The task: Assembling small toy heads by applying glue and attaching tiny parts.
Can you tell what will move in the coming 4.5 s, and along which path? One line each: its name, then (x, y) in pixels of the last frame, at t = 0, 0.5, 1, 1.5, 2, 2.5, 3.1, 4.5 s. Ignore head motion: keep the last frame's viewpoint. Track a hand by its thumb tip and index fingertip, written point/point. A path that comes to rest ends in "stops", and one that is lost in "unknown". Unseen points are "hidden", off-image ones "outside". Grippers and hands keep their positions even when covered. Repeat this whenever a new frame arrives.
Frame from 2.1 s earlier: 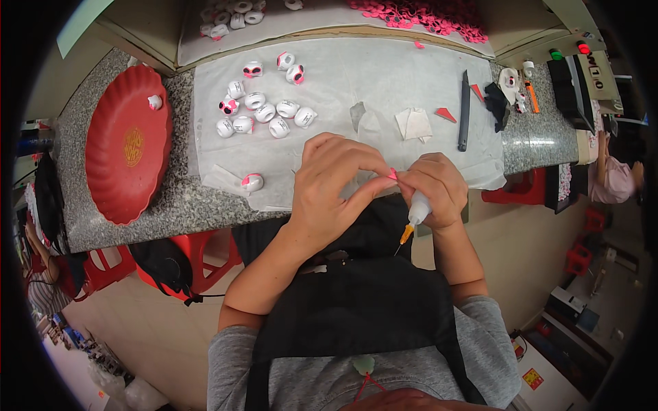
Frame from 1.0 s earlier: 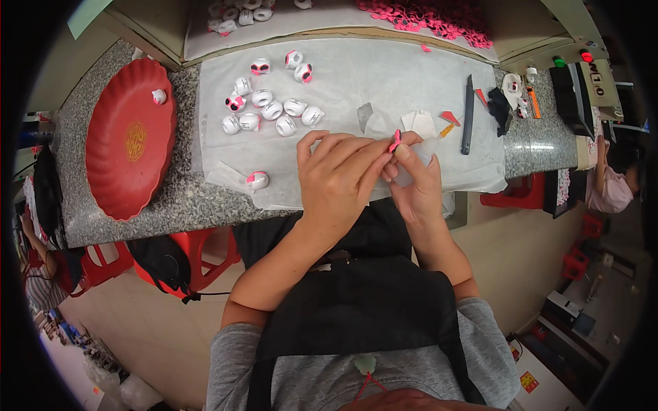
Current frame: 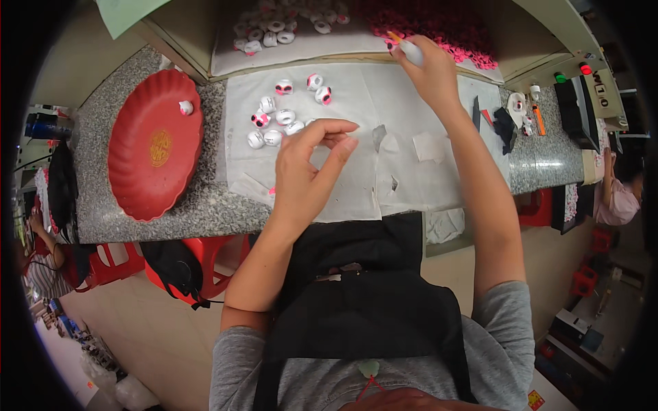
glue bottle with orange nozzle: (410, 51) (410, 41) (433, 170) (446, 229) (420, 243) (422, 246) (421, 246) (416, 246)
white cat toy head with pink bow: hidden hidden (328, 102) (346, 179) (349, 181) (349, 180) (354, 183) (355, 182)
tiny pink sunglasses: (391, 44) (364, 40) stops
left hand: (348, 139)/(348, 129) (326, 32)/(321, 25) (335, 114)/(333, 89) (346, 195)/(337, 157) (350, 198)/(341, 159) (350, 198)/(341, 160) (356, 200)/(346, 162) (355, 198)/(350, 169)
right hand: (400, 57)/(403, 51) (399, 45)/(403, 28) (428, 183)/(424, 148) (423, 245)/(458, 211) (387, 265)/(427, 235) (390, 268)/(430, 239) (388, 265)/(428, 240) (385, 266)/(418, 240)

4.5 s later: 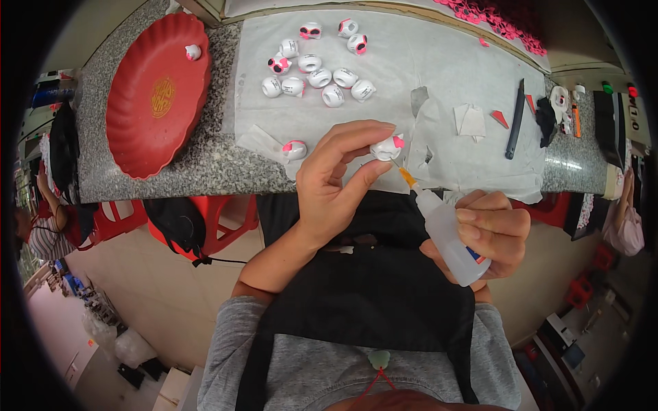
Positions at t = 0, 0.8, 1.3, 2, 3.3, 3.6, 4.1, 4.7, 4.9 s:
glue bottle with orange nozzle: (451, 238) (452, 233) (518, 90) (485, 142) (429, 170) (439, 175) (440, 179) (437, 172) (436, 171)
white cat toy head with pink bow: (387, 148) (388, 146) (356, 132) (375, 125) (388, 161) (397, 170) (398, 177) (396, 164) (395, 161)
tiny pink sunglasses: hidden hidden hidden (443, 128) (388, 173) (398, 178) (404, 187) (397, 174) (397, 171)
left hand: (383, 167)/(383, 131) (385, 164)/(381, 120) (355, 149)/(349, 110) (374, 146)/(369, 107) (378, 174)/(383, 145) (385, 182)/(389, 157) (390, 191)/(389, 168) (387, 180)/(388, 152) (387, 178)/(389, 151)
right hand: (410, 253)/(458, 235) (416, 249)/(461, 226) (504, 91)/(520, 77) (447, 137)/(451, 131) (395, 180)/(400, 141) (399, 183)/(398, 153) (399, 192)/(400, 163) (401, 180)/(393, 149) (402, 177)/(394, 146)

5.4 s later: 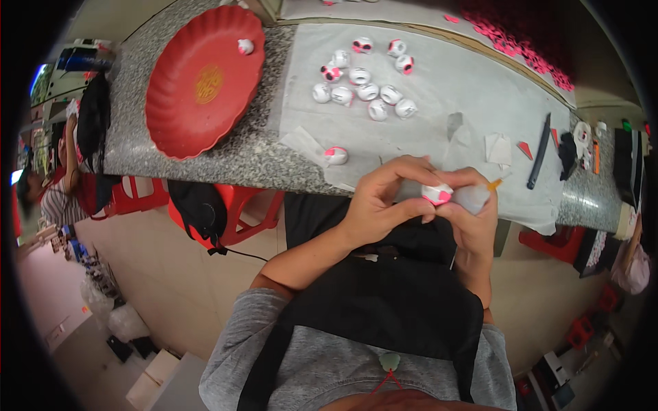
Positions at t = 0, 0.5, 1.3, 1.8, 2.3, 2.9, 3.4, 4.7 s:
glue bottle with orange nozzle: (472, 197) (465, 187) (497, 167) (501, 178) (506, 222) (475, 242) (477, 245) (465, 246)
white cat toy head with pink bow: (437, 193) (425, 182) (350, 93) stops
white cat toy head with pink bow: hidden hidden hidden (433, 39) (407, 159) (413, 168) stops
tiny pink sunglasses: (434, 201) (423, 189) hidden hidden (349, 96) stops
left hand: (429, 205)/(430, 179) (416, 194)/(418, 174) (407, 19)/(424, 4) (435, 52)/(444, 28) (407, 179)/(406, 141) (413, 188)/(409, 151) (413, 187)/(409, 148) (415, 187)/(417, 155)
right hand: (438, 203)/(437, 176) (435, 191)/(435, 158) (490, 175)/(497, 149) (500, 191)/(504, 159) (492, 231)/(524, 208) (437, 257)/(492, 239) (446, 258)/(497, 243) (433, 265)/(482, 244)

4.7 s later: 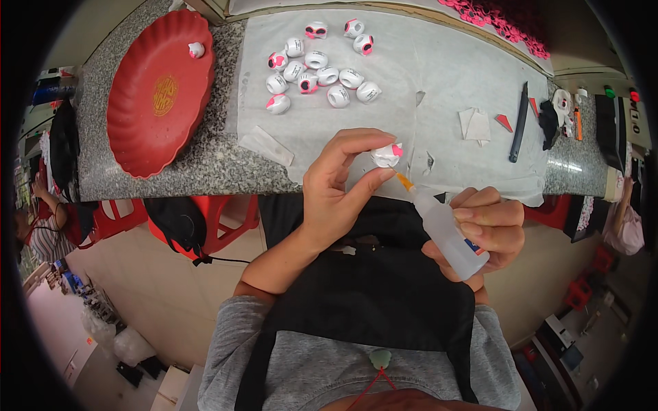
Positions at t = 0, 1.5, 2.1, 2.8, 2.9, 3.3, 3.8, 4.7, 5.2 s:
glue bottle with orange nozzle: (449, 235) (478, 35) (440, 150) (422, 161) (428, 160) (435, 169) (432, 178) (432, 173) (430, 169)
white cat toy head with pink bow: (387, 154) (347, 124) (377, 139) (378, 154) (383, 158) (391, 172) (388, 179) (384, 171) (386, 171)
tiny pink sunglasses: hidden (454, 20) (384, 156) (379, 165) (381, 167) (391, 182) (390, 188) (382, 181) (386, 180)
left hand: (388, 174)/(387, 140) (353, 144)/(337, 106) (374, 156)/(370, 125) (373, 172)/(373, 138) (375, 174)/(377, 142) (383, 187)/(387, 160) (379, 190)/(384, 167) (381, 184)/(380, 155) (385, 187)/(378, 163)
right hand: (416, 258)/(467, 233) (464, 32)/(466, 26) (400, 161)/(406, 153) (385, 175)/(386, 136) (388, 174)/(386, 141) (396, 187)/(396, 159) (392, 192)/(394, 165) (395, 184)/(391, 157) (397, 182)/(395, 160)

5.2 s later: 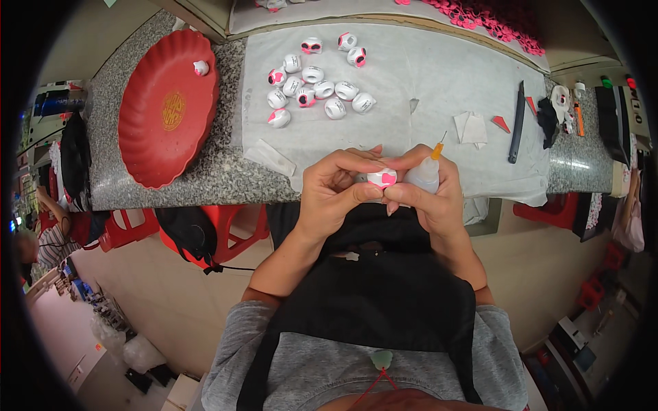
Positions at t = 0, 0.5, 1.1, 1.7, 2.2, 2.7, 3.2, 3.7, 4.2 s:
glue bottle with orange nozzle: (424, 175) (459, 157) (475, 164) (469, 232) (447, 239) (447, 238) (444, 240) (440, 241) (474, 197)
white cat toy head with pink bow: (381, 179) (340, 148) (295, 117) stops
white cat toy head with pink bow: hidden hidden outside (367, 159) (370, 166) (367, 164) (373, 169) (375, 171) (348, 149)
tiny pink sunglasses: (381, 187) (339, 153) (294, 119) stops
left hand: (380, 193)/(373, 171) (333, 88)/(328, 64) outside (365, 176)/(358, 139) (370, 185)/(362, 146) (366, 184)/(360, 143) (375, 189)/(366, 150) (379, 190)/(374, 155) (348, 169)/(338, 131)
right hand: (392, 188)/(390, 167) (432, 160)/(429, 133) (474, 175)/(475, 144) (432, 252)/(487, 216) (404, 254)/(460, 230) (406, 258)/(461, 236) (412, 256)/(459, 237) (406, 263)/(452, 236) (440, 208)/(489, 180)

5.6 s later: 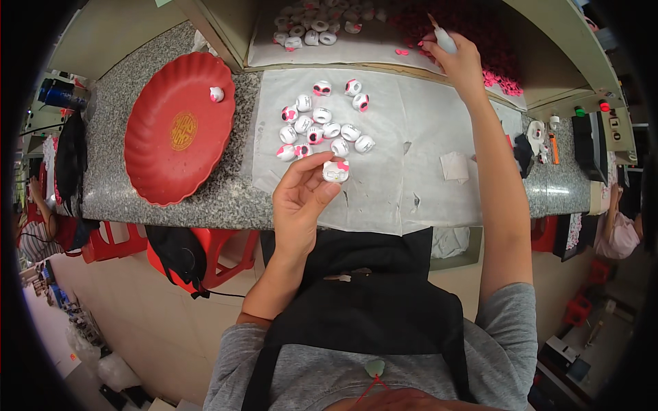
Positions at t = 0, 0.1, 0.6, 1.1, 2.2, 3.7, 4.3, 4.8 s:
glue bottle with orange nozzle: (445, 41) (455, 65) (447, 193) (434, 198) (423, 204) (458, 187) (478, 198) (444, 251)
white cat toy head with pink bow: (335, 171) (338, 170) (379, 180) (387, 191) (388, 198) (363, 122) stops
tiny pink sunglasses: (423, 45) (419, 64) (404, 197) (389, 197) (387, 206) (366, 126) stops
left hand: (340, 187)/(330, 153) (342, 186)/(333, 152) (377, 195)/(373, 165) (380, 201)/(386, 181) (379, 213)/(385, 187) (358, 27)/(367, 15) (370, 200)/(367, 169) (377, 211)/(366, 175)
right hand: (428, 46)/(430, 44) (430, 69)/(430, 69) (412, 199)/(416, 189) (400, 202)/(405, 195) (392, 214)/(392, 190) (456, 194)/(456, 168) (473, 208)/(486, 188) (416, 269)/(460, 242)

